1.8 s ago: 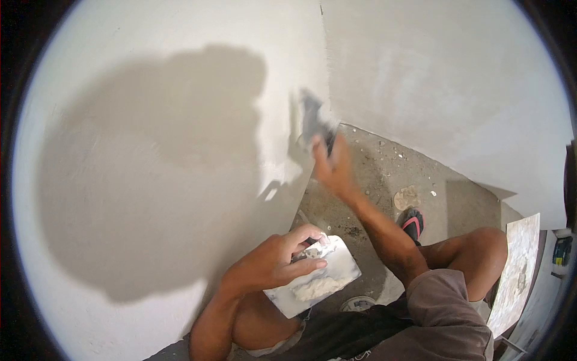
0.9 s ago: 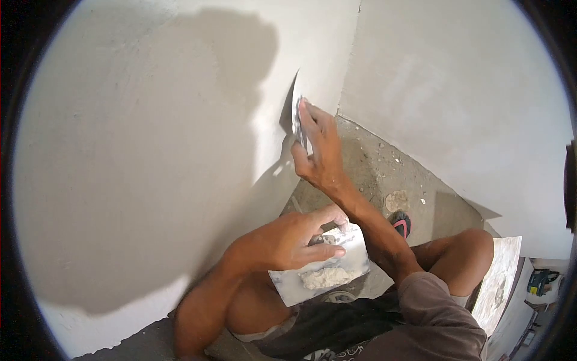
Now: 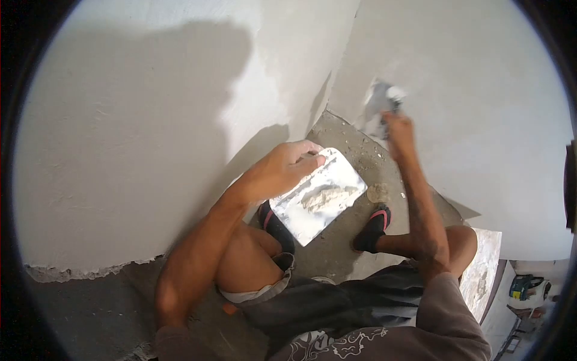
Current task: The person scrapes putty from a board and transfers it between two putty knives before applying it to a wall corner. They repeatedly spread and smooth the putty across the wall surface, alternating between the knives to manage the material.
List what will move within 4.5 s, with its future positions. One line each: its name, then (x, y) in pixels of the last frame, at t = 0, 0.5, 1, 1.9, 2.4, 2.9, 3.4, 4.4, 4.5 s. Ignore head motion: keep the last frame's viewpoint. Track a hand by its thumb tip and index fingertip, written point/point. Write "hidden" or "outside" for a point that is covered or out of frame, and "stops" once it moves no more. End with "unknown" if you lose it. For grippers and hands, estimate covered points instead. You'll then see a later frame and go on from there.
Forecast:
dark steel putty knife with square corners: (382, 108) (316, 109) (303, 99) (375, 122) (373, 127) (385, 126) (405, 133) (411, 143) (411, 141)
putty-covered knife with rounded corners: (318, 196) (317, 205) (310, 221) (322, 204) (298, 170) (288, 161) (313, 165) (331, 176) (330, 175)
left hand: (325, 160)/(320, 159) (329, 173)/(326, 171) (331, 197)/(324, 186) (322, 172)/(314, 166) (297, 138)/(293, 137) (277, 134)/(280, 136) (299, 139)/(301, 140) (322, 149)/(321, 146) (321, 147)/(320, 145)
right hand: (383, 112)/(381, 114) (316, 110)/(314, 110) (302, 119)/(305, 109) (381, 132)/(375, 120) (379, 136)/(376, 124) (387, 138)/(386, 124) (405, 151)/(401, 135) (408, 163)/(407, 147) (409, 161)/(407, 145)

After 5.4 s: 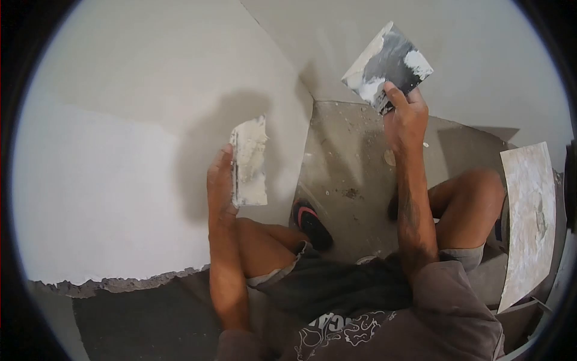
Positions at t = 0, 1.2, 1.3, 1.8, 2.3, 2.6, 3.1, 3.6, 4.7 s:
dark steel putty knife with square corners: (388, 69) (336, 118) (334, 119) (335, 118) (303, 146) (267, 175) (297, 154) (345, 128) (290, 149)
putty-covered knife with rounded corners: (250, 163) (283, 149) (283, 151) (281, 159) (283, 146) (294, 101) (279, 127) (265, 141) (224, 134)
left hand: (229, 144)/(245, 143) (257, 133)/(263, 126) (256, 133)/(260, 127) (258, 140)/(262, 133) (259, 133)/(274, 128) (274, 124)/(300, 127) (263, 127)/(280, 121) (238, 132)/(253, 125) (206, 143)/(205, 141)
right hand: (389, 83)/(388, 70) (346, 120)/(338, 109) (347, 120)/(339, 111) (349, 118)/(339, 109) (309, 160)/(284, 111) (307, 190)/(258, 178) (332, 167)/(292, 156) (381, 139)/(339, 120) (296, 152)/(300, 149)

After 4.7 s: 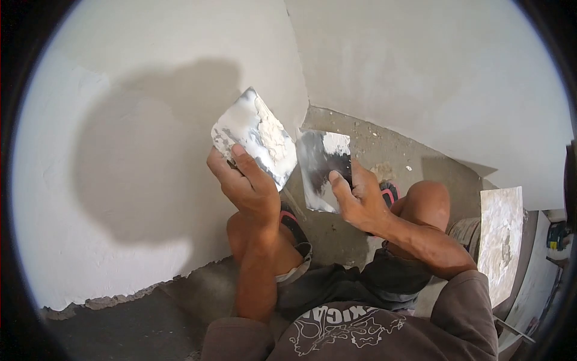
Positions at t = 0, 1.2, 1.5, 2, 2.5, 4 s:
dark steel putty knife with square corners: (325, 170) (370, 151) (372, 153) (369, 149) (374, 151) (342, 178)
putty-covered knife with rounded corners: (255, 138) (346, 144) (346, 141) (338, 139) (339, 142) (285, 183)
left hand: (235, 146)/(226, 139) (350, 199)/(340, 145) (335, 189)/(345, 148) (327, 175)/(340, 141) (324, 178)/(345, 145) (268, 171)/(280, 168)
right hand: (334, 175)/(333, 171) (381, 146)/(370, 140) (382, 144)/(374, 140) (380, 143)/(373, 141) (384, 145)/(373, 142) (361, 197)/(340, 178)

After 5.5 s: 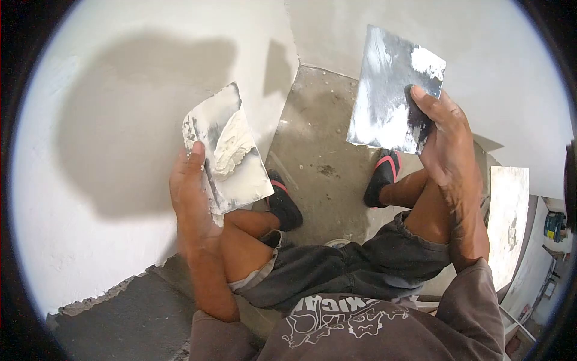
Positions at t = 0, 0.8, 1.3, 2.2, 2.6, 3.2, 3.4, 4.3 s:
dark steel putty knife with square corners: (397, 90) (421, 82) (429, 82) (286, 131) (274, 126) (270, 122) stops
putty-covered knife with rounded corners: (226, 149) (216, 153) (219, 150) (322, 194) (341, 170) (346, 168) stops
left hand: (194, 143)/(208, 133) (186, 150)/(197, 141) (189, 147)/(199, 139) (306, 179)/(309, 169) (332, 156)/(327, 158) stops
right hand: (419, 89)/(404, 80) (447, 81)/(432, 73) (456, 83)/(440, 77) (291, 127)/(294, 126) (280, 120)/(278, 117) (277, 116)/(274, 112) (275, 116)/(272, 112) (274, 113)/(270, 108)

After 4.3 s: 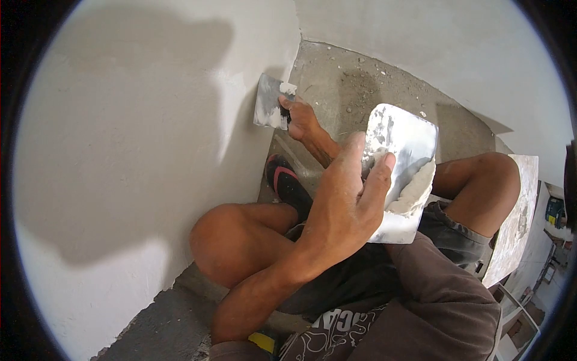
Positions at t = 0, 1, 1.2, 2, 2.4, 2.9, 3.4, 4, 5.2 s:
dark steel putty knife with square corners: (274, 102) (272, 127) (258, 122) (225, 153) (274, 129) (402, 91) (336, 157) (306, 154) (303, 174)
putty-covered knife with rounded corners: (399, 173) (392, 188) (394, 182) (395, 185) (394, 184) (271, 158) (268, 118) (254, 127) (249, 138)
left hand: (391, 159)/(376, 158) (386, 172)/(373, 165) (385, 161)/(367, 160) (386, 165)/(368, 156) (383, 165)/(366, 153) (235, 144)/(243, 128) (247, 98)/(254, 100) (236, 105)/(243, 101) (232, 115)/(240, 110)
right hand: (281, 93)/(276, 88) (280, 122)/(276, 120) (273, 131)/(274, 122) (248, 173)/(226, 154) (286, 143)/(291, 125) (413, 110)/(412, 83) (376, 185)/(351, 164) (348, 186)/(308, 160) (336, 198)/(302, 181)

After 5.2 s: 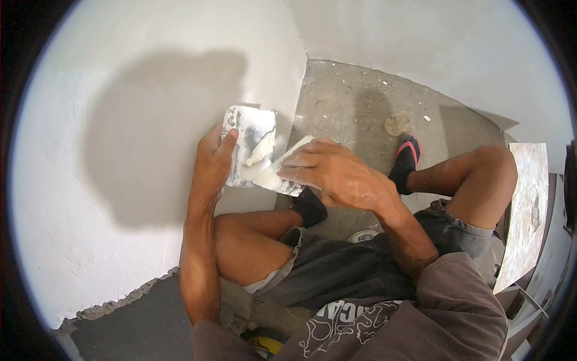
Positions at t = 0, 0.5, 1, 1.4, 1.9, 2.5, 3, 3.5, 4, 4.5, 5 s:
dark steel putty knife with square corners: (287, 169) (342, 126) (305, 132) (303, 127) (299, 127) (293, 122) (269, 109) (300, 130) (291, 122) (285, 123) (299, 114)
putty-covered knife with rounded corners: (250, 146) (257, 148) (280, 180) (280, 173) (279, 169) (276, 165) (279, 167) stops
left hand: (235, 130)/(243, 127) (240, 130)/(244, 130) (278, 165)/(277, 165) (278, 162)/(274, 164) (276, 160)/(273, 162) (275, 157)/(270, 158) (277, 157)/(275, 157) (277, 160)/(272, 161) stops
right hand: (315, 187)/(285, 173) (348, 125)/(343, 117) (308, 127)/(307, 127) (305, 124)/(305, 123) (300, 123)/(300, 123) (291, 121)/(289, 121) (269, 124)/(271, 110) (301, 125)/(303, 127) (289, 122)/(290, 120) (285, 129)/(287, 126) (298, 109)/(297, 112)

